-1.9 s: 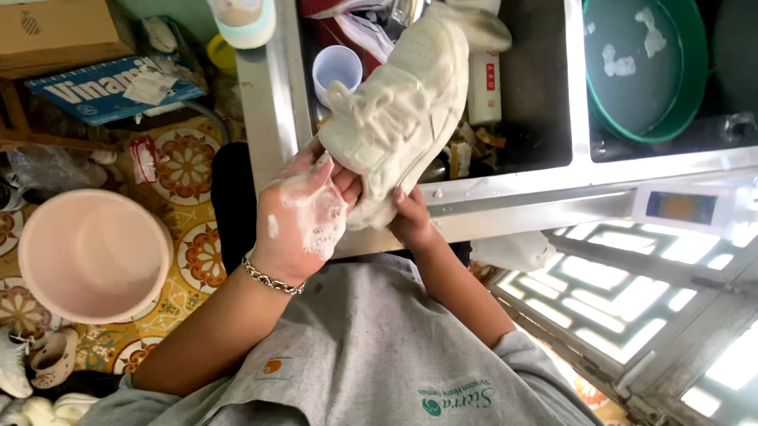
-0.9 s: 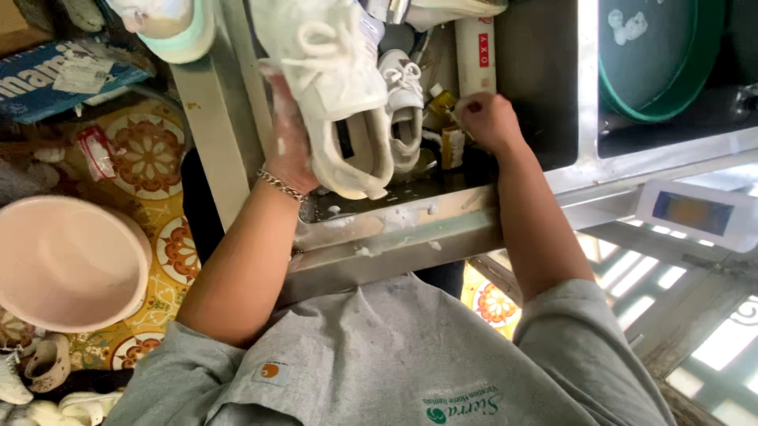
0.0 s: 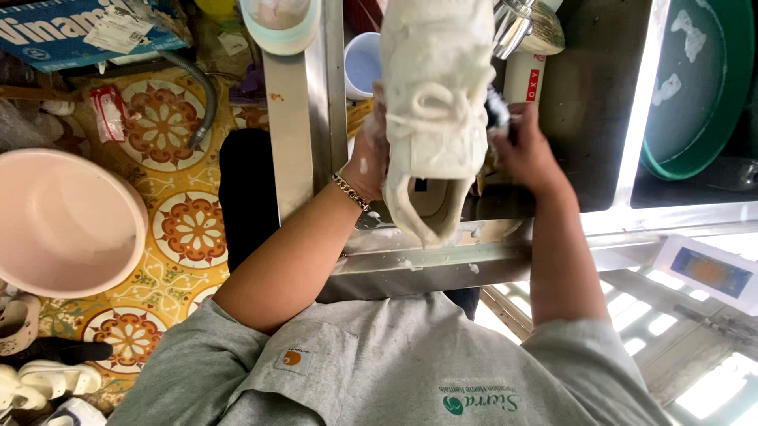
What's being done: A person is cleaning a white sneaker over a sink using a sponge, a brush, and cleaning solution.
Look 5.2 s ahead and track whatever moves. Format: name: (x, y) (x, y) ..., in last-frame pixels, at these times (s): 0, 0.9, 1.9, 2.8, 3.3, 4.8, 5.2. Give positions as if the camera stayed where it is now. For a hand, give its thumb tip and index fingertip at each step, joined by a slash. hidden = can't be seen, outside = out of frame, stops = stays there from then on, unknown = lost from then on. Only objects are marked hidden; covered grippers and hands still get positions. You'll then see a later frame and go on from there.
white soapy sneaker: (436, 112) (440, 115) (454, 153) (451, 150) (455, 163) (460, 167) (462, 174)
black handled scrub brush: (499, 116) (516, 173) (486, 198) (453, 224) (454, 224) (458, 221) (461, 228)
left hand: (382, 79)/(426, 65) (429, 113)/(440, 100) (465, 172)/(445, 171) (436, 165)/(426, 157) (464, 181)/(460, 156) (462, 178)/(454, 162) (469, 190)/(452, 167)
right hand: (487, 137)/(499, 116) (518, 206)/(521, 179) (500, 211)/(495, 204) (470, 239)/(461, 229) (469, 235)/(460, 227) (479, 230)/(464, 224) (485, 235)/(466, 231)

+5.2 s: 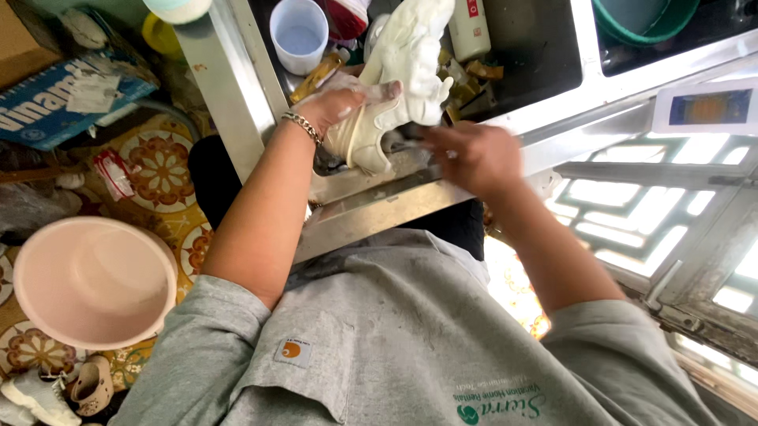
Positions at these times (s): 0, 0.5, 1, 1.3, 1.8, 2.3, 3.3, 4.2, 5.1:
black handled scrub brush: (412, 137) (407, 155) (411, 165) (405, 158) (402, 172) (392, 157) (391, 172) (391, 177) (390, 164)
left hand: (399, 91)/(393, 88) (395, 94)/(383, 44) (398, 93)/(385, 51) (400, 86)/(377, 50) (403, 96)/(387, 61) (399, 82)/(386, 62) (401, 95)/(398, 76) (400, 95)/(402, 85) (400, 88)/(399, 82)
right hand: (438, 136)/(419, 139) (415, 172)/(410, 159) (413, 145)/(409, 151) (414, 146)/(408, 153) (411, 172)/(397, 170) (401, 164)/(394, 155) (406, 189)/(400, 175) (401, 181)/(389, 178) (406, 186)/(394, 168)

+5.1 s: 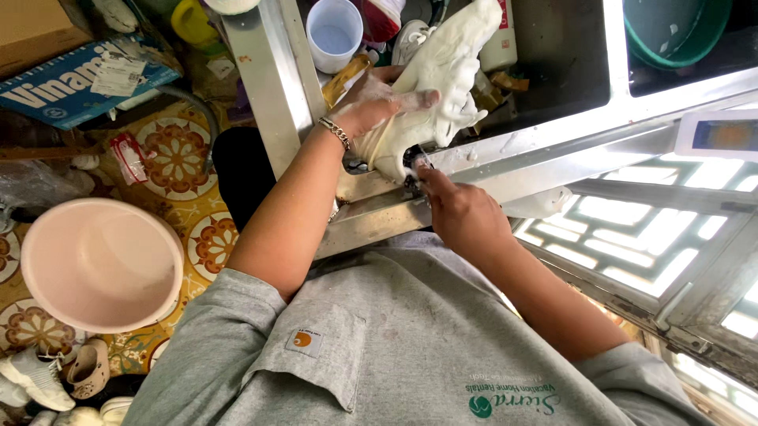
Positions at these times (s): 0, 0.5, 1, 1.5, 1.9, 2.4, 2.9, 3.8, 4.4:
black handled scrub brush: (417, 168) (435, 166) (411, 176) (420, 167) (413, 177) (410, 180) (415, 185) (409, 180) (406, 180)
left hand: (437, 95)/(433, 89) (432, 91)/(430, 90) (430, 94)/(412, 70) (433, 94)/(429, 87) (443, 101)/(431, 93) (431, 100)/(431, 98) (435, 103)/(429, 99) stops
right hand: (432, 191)/(421, 173) (439, 157)/(436, 155) (426, 187)/(418, 176) (433, 166)/(425, 165) (431, 183)/(420, 175) (428, 178)/(415, 172) (427, 185)/(416, 184) (418, 199)/(405, 182) (421, 184)/(411, 179)

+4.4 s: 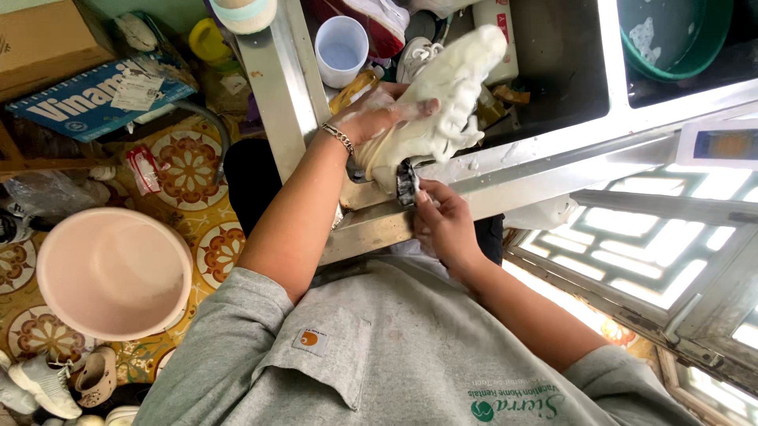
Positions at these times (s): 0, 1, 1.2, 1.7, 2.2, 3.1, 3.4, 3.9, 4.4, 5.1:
right hand: (424, 189)/(414, 185) (426, 187)/(414, 184) (424, 198)/(413, 187) (423, 194)/(419, 191) (422, 209)/(412, 192) (422, 197)/(412, 186) (421, 198)/(412, 188) (429, 177)/(417, 176) (421, 197)/(412, 192) (423, 206)/(413, 190)

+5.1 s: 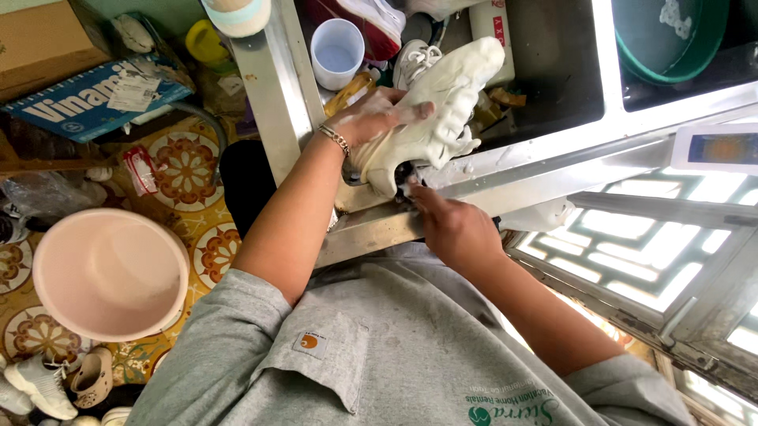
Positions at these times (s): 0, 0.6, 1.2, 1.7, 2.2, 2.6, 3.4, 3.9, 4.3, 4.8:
white soapy sneaker: (431, 118) (429, 110) (427, 117) (433, 117) (401, 92) (392, 82) (387, 64) (405, 52) (406, 69) (398, 73)
black handled scrub brush: (409, 185) (442, 173) (403, 186) (405, 207) (504, 179) (529, 132) (472, 103) (510, 112) (435, 150) (429, 148)
left hand: (428, 117)/(422, 121) (424, 100)/(415, 112) (426, 102)/(420, 121) (429, 112)/(438, 87) (347, 58)/(368, 44) (312, 56)/(339, 40) (327, 46)/(372, 41) (365, 39)/(399, 37) (371, 45)/(400, 44) (394, 56)/(384, 89)
right hand: (422, 210)/(412, 194) (449, 158)/(460, 193) (430, 220)/(405, 189) (419, 221)/(412, 213) (524, 213)/(515, 198) (525, 166)/(537, 133) (498, 108)/(490, 93) (533, 153)/(515, 155) (466, 176)/(452, 171) (444, 168)/(442, 170)

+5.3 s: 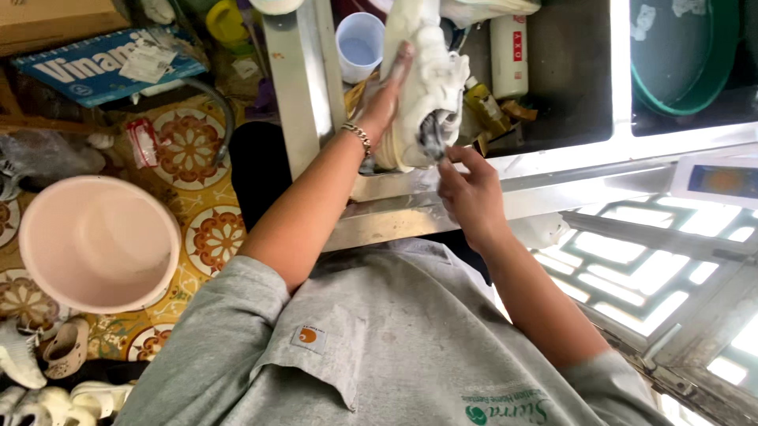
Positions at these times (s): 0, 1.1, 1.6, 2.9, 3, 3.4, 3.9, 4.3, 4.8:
white soapy sneaker: (422, 83) (420, 86) (425, 82) (398, 134) (396, 140) (337, 123) (357, 117) (430, 110) (395, 140)
yellow-backed scrubbing block: hidden hidden hidden hidden hidden hidden hidden (502, 69) (452, 63)
left hand: (402, 47)/(409, 47) (419, 55)/(407, 79) (419, 50)/(404, 54) (368, 188)/(387, 121) (356, 195)/(369, 133) (335, 173)/(270, 135) (362, 184)/(286, 157) (435, 177)/(386, 146) (408, 88)/(431, 42)
right hand: (442, 159)/(441, 157) (438, 151)/(435, 152) (439, 167)/(431, 164) (476, 139)/(493, 140) (488, 118)/(497, 118) (402, 134)/(385, 132) (406, 75)/(392, 68) (466, 104)/(482, 23) (444, 88)/(441, 20)

